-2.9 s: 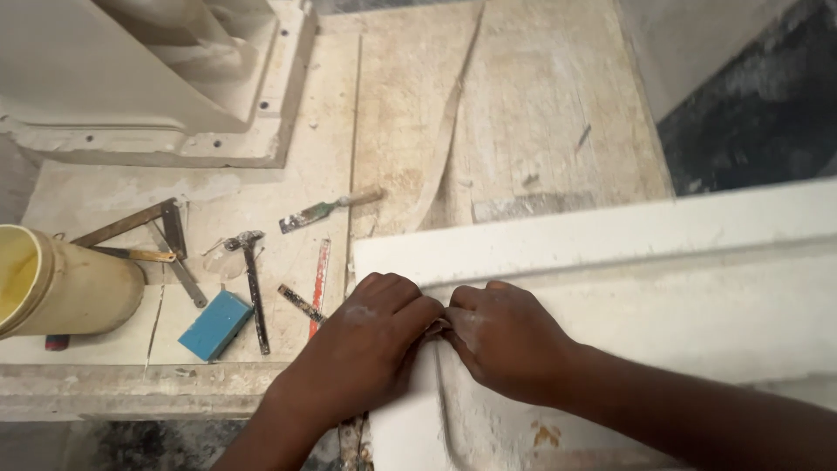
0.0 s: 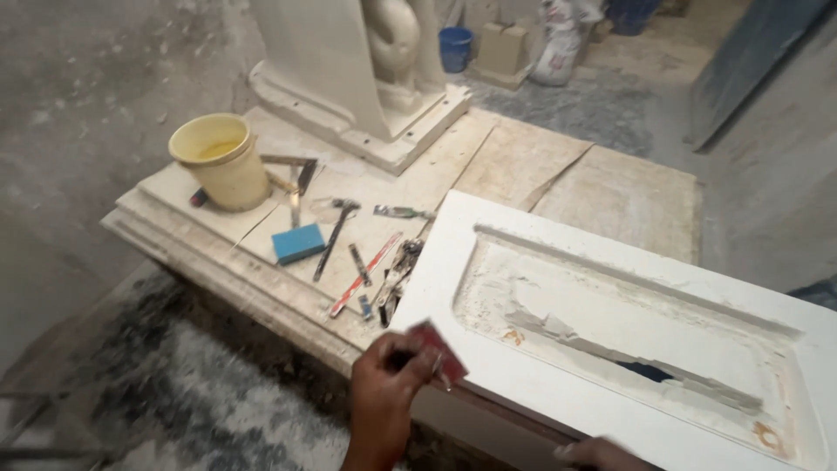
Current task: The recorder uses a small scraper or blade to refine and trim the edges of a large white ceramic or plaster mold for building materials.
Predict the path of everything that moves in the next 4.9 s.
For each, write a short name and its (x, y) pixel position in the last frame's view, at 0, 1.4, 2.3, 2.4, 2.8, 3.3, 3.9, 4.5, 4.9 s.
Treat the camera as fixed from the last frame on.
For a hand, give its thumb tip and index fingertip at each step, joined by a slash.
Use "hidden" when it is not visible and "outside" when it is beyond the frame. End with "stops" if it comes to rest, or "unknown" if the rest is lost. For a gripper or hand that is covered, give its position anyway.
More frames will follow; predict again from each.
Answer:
small red scraper blade: (437, 353) (498, 268) (512, 273) (510, 273) (511, 268) (511, 263) (520, 281) (523, 276) (518, 271)
left hand: (437, 353)/(433, 359) (438, 243)/(446, 240) (516, 251)/(516, 258) (523, 249)/(524, 260) (524, 244)/(525, 253) (521, 240)/(526, 251) (527, 256)/(536, 271) stops

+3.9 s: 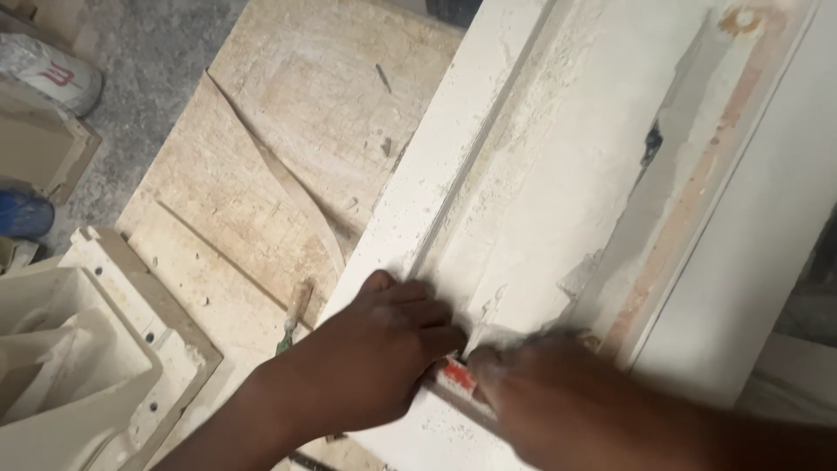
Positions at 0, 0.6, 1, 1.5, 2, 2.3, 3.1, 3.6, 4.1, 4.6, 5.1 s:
small red scraper blade: (459, 378) (454, 376) (444, 383) (437, 382) (446, 389) (449, 388) (452, 397) (448, 399) (443, 386) (406, 305) (366, 366)
left hand: (424, 375)/(452, 362) (435, 366)/(455, 359) (424, 367)/(447, 360) (414, 370)/(439, 362) (410, 379)/(441, 374) (425, 372)/(451, 367) (421, 388)/(449, 389) (419, 373)/(454, 374) (420, 369)/(448, 370) (281, 347)/(276, 312) (295, 354)/(321, 349)
right hand: (509, 410)/(501, 391) (502, 403)/(501, 400) (505, 412)/(497, 402) (497, 408)/(489, 397) (499, 418)/(498, 414) (509, 412)/(496, 399) (497, 429)/(493, 405) (508, 423)/(499, 399) (499, 419)/(490, 393) (429, 343)/(436, 344) (385, 377)/(388, 355)

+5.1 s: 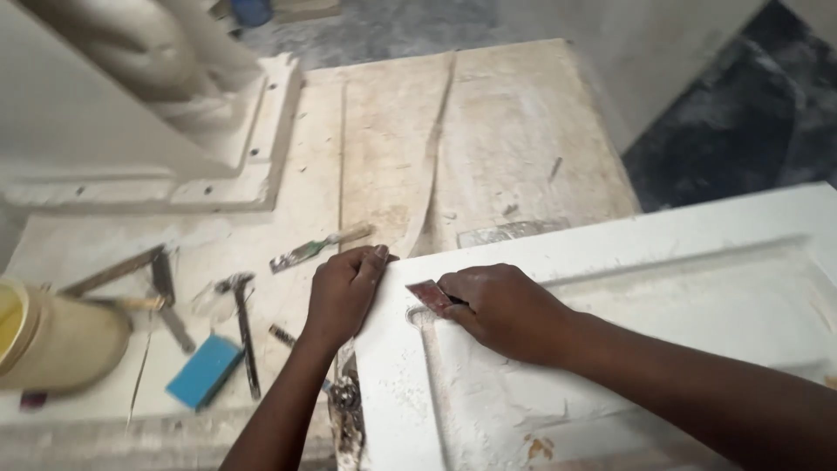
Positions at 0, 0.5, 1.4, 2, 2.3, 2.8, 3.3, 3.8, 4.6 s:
small red scraper blade: (430, 296) (417, 311) (433, 320) (441, 338) (470, 431) (448, 330) (425, 324) (441, 402) (436, 365)
left hand: (383, 250)/(390, 265) (286, 388)/(295, 372) outside/(330, 461) outside/(336, 452) outside/(336, 456) outside/(330, 461) outside/(321, 461) outside/(335, 453) outside/(333, 458)
right hand: (438, 311)/(446, 303) (431, 323)/(440, 319) (441, 325)/(434, 315) (449, 356)/(450, 339) (471, 442)/(474, 435) (451, 344)/(452, 330) (444, 336)/(445, 329) (460, 407)/(453, 395) (455, 382)/(461, 380)

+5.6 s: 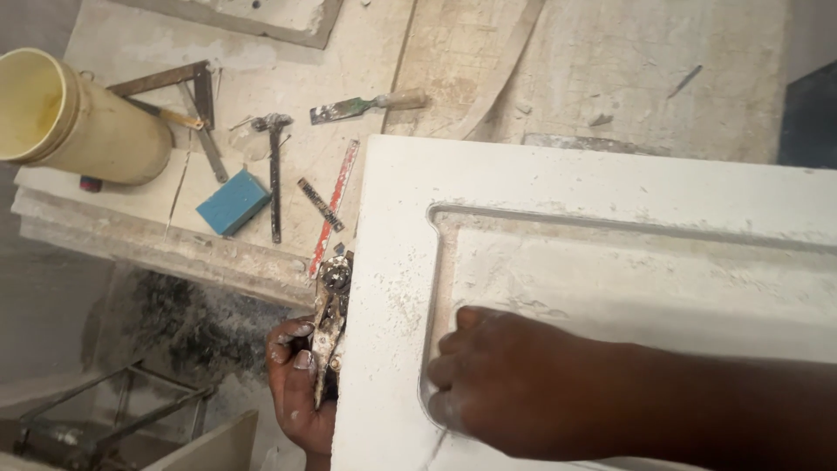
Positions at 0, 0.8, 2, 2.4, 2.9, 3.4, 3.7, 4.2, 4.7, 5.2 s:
small red scraper blade: hidden (413, 376) (433, 409) (424, 402) (426, 410) (433, 351) (440, 285) (434, 349) (429, 306) (444, 320)
left hand: (302, 355)/(308, 325) (308, 352)/(325, 335) (419, 422)/(387, 438) (416, 407)/(386, 415) (421, 423)/(389, 430) (421, 363)/(406, 356) (397, 291)/(412, 270) (332, 289)/(334, 265) (349, 273)/(346, 255) (349, 271)/(346, 256)
right hand: (468, 410)/(458, 406) (461, 393)/(458, 391) (462, 403)/(463, 391) (451, 391)/(457, 383) (461, 406)/(462, 391) (462, 352)/(463, 342) (467, 303)/(465, 295) (440, 366)/(438, 348) (427, 323)/(439, 311) (426, 351)/(436, 341)

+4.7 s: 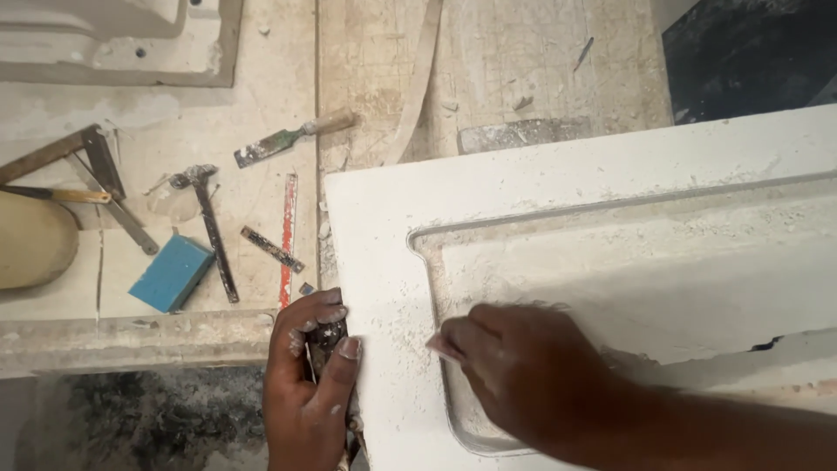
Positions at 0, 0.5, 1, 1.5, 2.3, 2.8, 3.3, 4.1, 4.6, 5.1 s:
small red scraper blade: (442, 347) (462, 357) (448, 381) (441, 343) (444, 345) (478, 410) (474, 459) (514, 464) (499, 466) (476, 436)
left hand: (352, 336)/(342, 316) (349, 332)/(340, 316) (352, 331)/(342, 313) (348, 339)/(336, 316) (359, 335)/(346, 318) (356, 338)/(345, 323) (337, 340)/(337, 317) (381, 409)/(368, 384) (384, 417)/(353, 379) (389, 412)/(340, 370)
right hand: (446, 366)/(452, 348) (455, 397)/(459, 380) (467, 391)/(453, 369) (474, 377)/(459, 353) (458, 381)/(459, 376) (492, 420)/(472, 408) (505, 445)/(485, 426) (556, 423)/(554, 422) (543, 433)/(545, 421) (523, 431)/(523, 435)

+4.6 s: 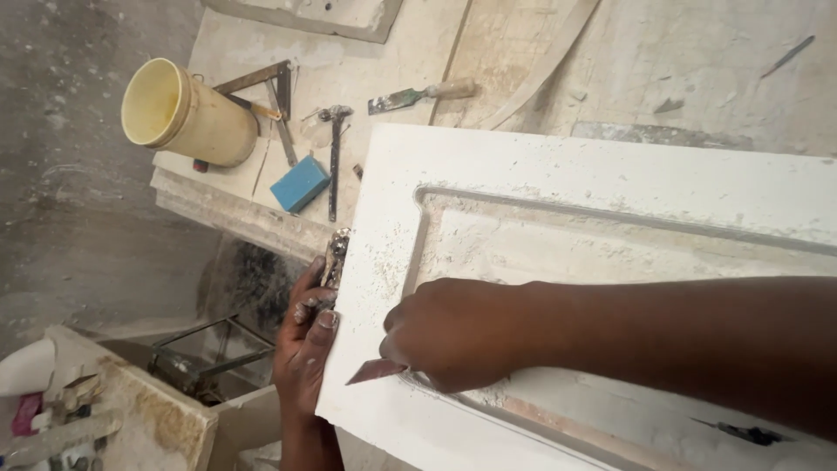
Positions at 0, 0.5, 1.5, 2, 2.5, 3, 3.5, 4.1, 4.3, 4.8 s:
small red scraper blade: (377, 372) (373, 344) outside outside outside outside outside outside outside outside
left hand: (329, 309)/(327, 277) (336, 308)/(321, 268) outside/(658, 433) outside outside outside outside outside outside outside
right hand: (426, 367)/(438, 363) (409, 357)/(416, 365) outside unknown

